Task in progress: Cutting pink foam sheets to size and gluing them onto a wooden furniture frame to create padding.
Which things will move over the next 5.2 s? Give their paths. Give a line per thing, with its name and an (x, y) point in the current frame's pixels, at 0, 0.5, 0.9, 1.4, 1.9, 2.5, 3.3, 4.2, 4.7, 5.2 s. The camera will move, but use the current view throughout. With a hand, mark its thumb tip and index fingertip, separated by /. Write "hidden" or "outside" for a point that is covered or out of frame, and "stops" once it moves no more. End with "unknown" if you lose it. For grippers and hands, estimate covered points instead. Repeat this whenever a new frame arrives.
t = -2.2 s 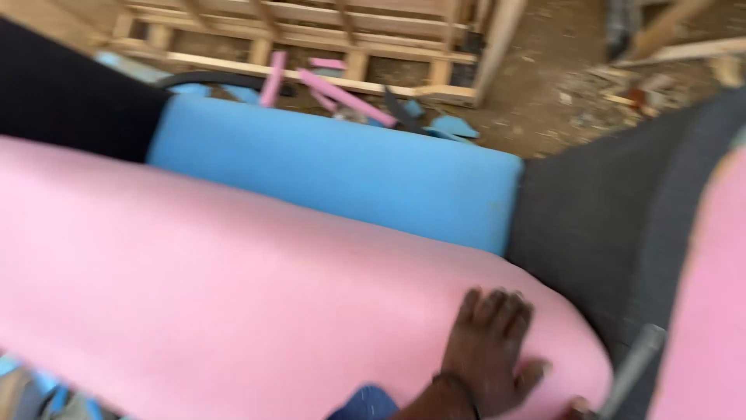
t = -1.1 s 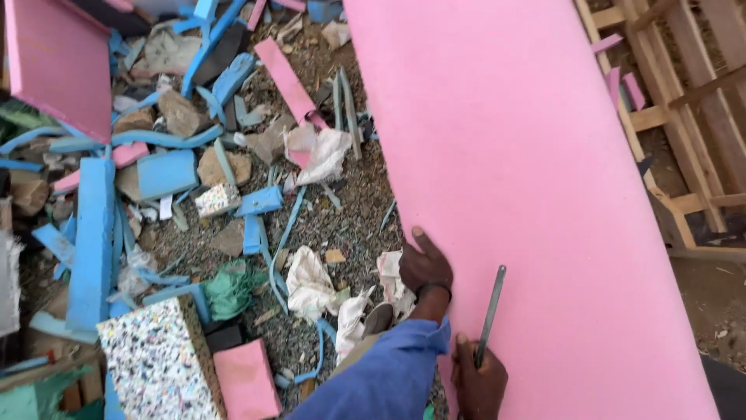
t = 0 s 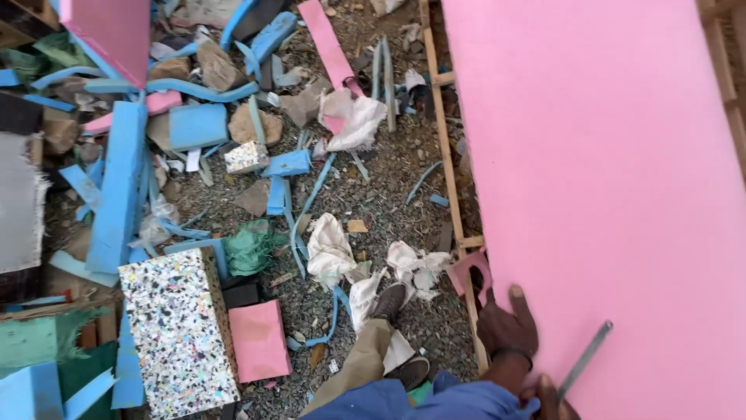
metal hacksaw blade: (580, 366) (596, 419) (583, 400) (456, 206) outside outside outside outside outside outside
left hand: (515, 285)/(491, 286) (544, 354)/(498, 332) (541, 340)/(498, 327) (467, 141)/(476, 158) outside outside outside outside outside outside
right hand: (533, 388)/(546, 376) outside (550, 404)/outside (430, 215)/(439, 214) (402, 4)/outside outside outside outside outside outside

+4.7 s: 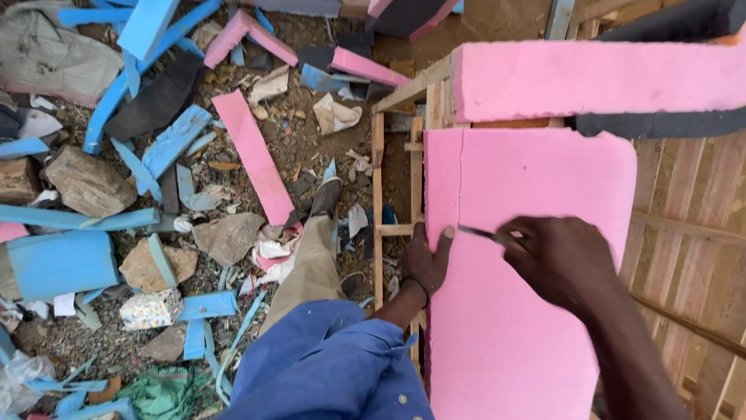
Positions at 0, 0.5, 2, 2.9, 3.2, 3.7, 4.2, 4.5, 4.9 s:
metal hacksaw blade: (484, 234) (486, 267) (461, 387) outside outside outside outside outside outside
long pink foam strip: (443, 239) (443, 239) (443, 366) (443, 360) (453, 379) (457, 402) outside outside outside
left hand: (450, 222)/(432, 232) (448, 226)/(431, 231) (445, 339)/(426, 332) (445, 342)/(423, 332) (446, 339)/(424, 330) (443, 352)/(417, 334) (446, 408)/(428, 400) stops
right hand: (505, 249)/(503, 238) (514, 289)/(506, 276) (473, 395)/(465, 387) outside outside outside outside outside outside

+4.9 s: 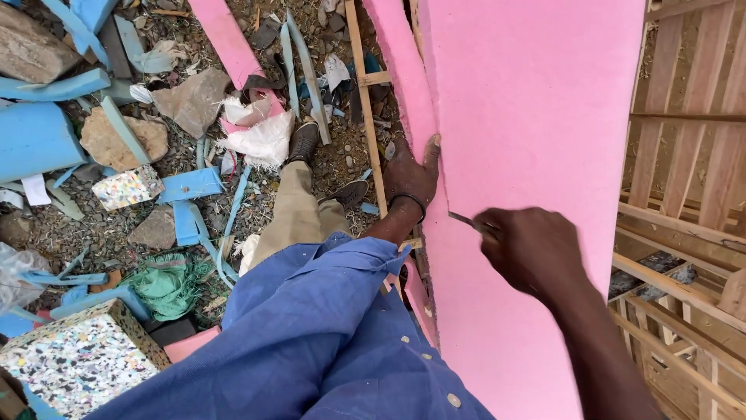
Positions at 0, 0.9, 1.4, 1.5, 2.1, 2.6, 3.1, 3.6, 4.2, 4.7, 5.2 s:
metal hacksaw blade: (466, 220) (460, 257) (453, 282) (458, 287) (484, 344) (468, 328) (469, 369) (484, 410) outside outside outside
long pink foam strip: (414, 99) (419, 150) (418, 149) (416, 144) (425, 167) (432, 243) (429, 252) (431, 254) (417, 273) (421, 287) (428, 304)
left hand: (435, 135)/(411, 146) (443, 215)/(422, 220) (443, 220)/(421, 225) (444, 220)/(420, 225) (445, 222)/(422, 222) (453, 313)/(443, 309) (455, 316)/(438, 311) (454, 313)/(436, 305) (458, 355)/(443, 352) (458, 358)/(439, 351) (456, 357)/(437, 343)
right hand: (485, 237)/(494, 245) (473, 272)/(468, 265) (464, 293)/(458, 282) (470, 301)/(463, 289) (515, 378)/(508, 355) (474, 337)/(468, 326) (477, 381)/(475, 366) outside/(503, 413) outside outside outside

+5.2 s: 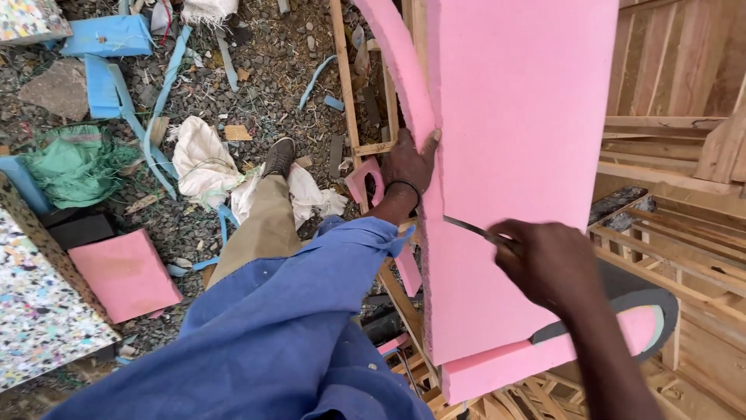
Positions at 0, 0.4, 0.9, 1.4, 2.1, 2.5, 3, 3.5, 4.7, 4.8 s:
metal hacksaw blade: (478, 231) (458, 229) (468, 278) (473, 308) (458, 344) (461, 361) (524, 402) outside (639, 356) (641, 343)
long pink foam strip: (402, 58) (420, 131) (427, 155) (427, 172) (424, 177) (420, 178) (435, 206) (494, 282) (565, 350) (551, 336)
left hand: (437, 131)/(412, 140) (438, 224)/(429, 232) (445, 227)/(429, 234) (451, 280)/(424, 264) (447, 289)/(420, 279) (445, 288)/(418, 280) (461, 282)/(432, 244) (513, 400)/(486, 382) (618, 389)/(626, 367) (616, 363)/(616, 343)
right hand: (493, 250)/(496, 241) (461, 240)/(458, 230) (478, 291)/(473, 279) (483, 327)/(482, 312) (473, 362)/(460, 350) (480, 384)/(463, 364) outside outside (650, 404)/(657, 391) (650, 385)/(662, 373)

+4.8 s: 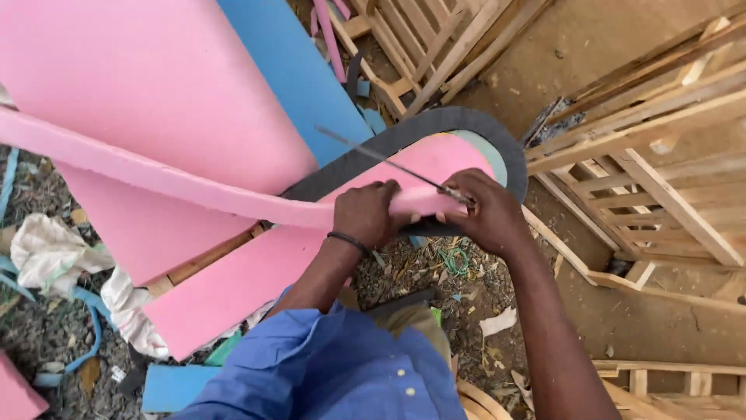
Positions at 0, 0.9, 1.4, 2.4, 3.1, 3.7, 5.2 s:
metal hacksaw blade: (396, 166) (455, 166) stops
long pink foam strip: (175, 184) (325, 159) (324, 166) (114, 324) (103, 327) (92, 339) (65, 365)
plastic bottle of yellow glue: hidden outside outside (221, 202) (129, 243) (88, 268) (107, 306)
left hand: (403, 216)/(396, 192) (398, 120)/(380, 131) (400, 119)/(380, 128) (217, 213)/(166, 202) (199, 220)/(163, 210) (164, 223)/(143, 210) (92, 255)/(85, 247)
right hand: (445, 215)/(445, 189) (492, 158)/(481, 143) outside (267, 220)/(266, 159) (215, 207)/(230, 169) (188, 234)/(208, 190) (173, 254)/(176, 235)

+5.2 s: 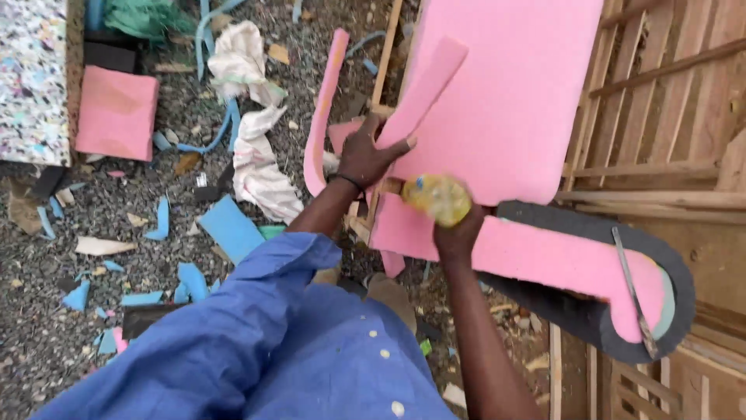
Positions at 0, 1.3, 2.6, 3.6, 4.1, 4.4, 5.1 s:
long pink foam strip: (317, 187) (311, 186) (309, 192) (325, 189) (301, 177) (293, 151) (311, 157)
plastic bottle of yellow glue: (436, 197) (494, 196) (511, 223) (526, 208) (603, 228) (575, 214) (610, 218)
left hand: (417, 143)/(394, 125) (398, 161)/(379, 147) (393, 194)/(385, 164) (415, 190)/(411, 156) (411, 196)/(418, 174) (410, 190)/(424, 173) (428, 187)/(446, 178)
right hand: (433, 181)/(449, 172) (480, 194)/(488, 193) (512, 216)/(529, 228) (510, 201)/(544, 193) (600, 218)/(619, 235) (583, 225)/(641, 218) (481, 201)/(477, 195)

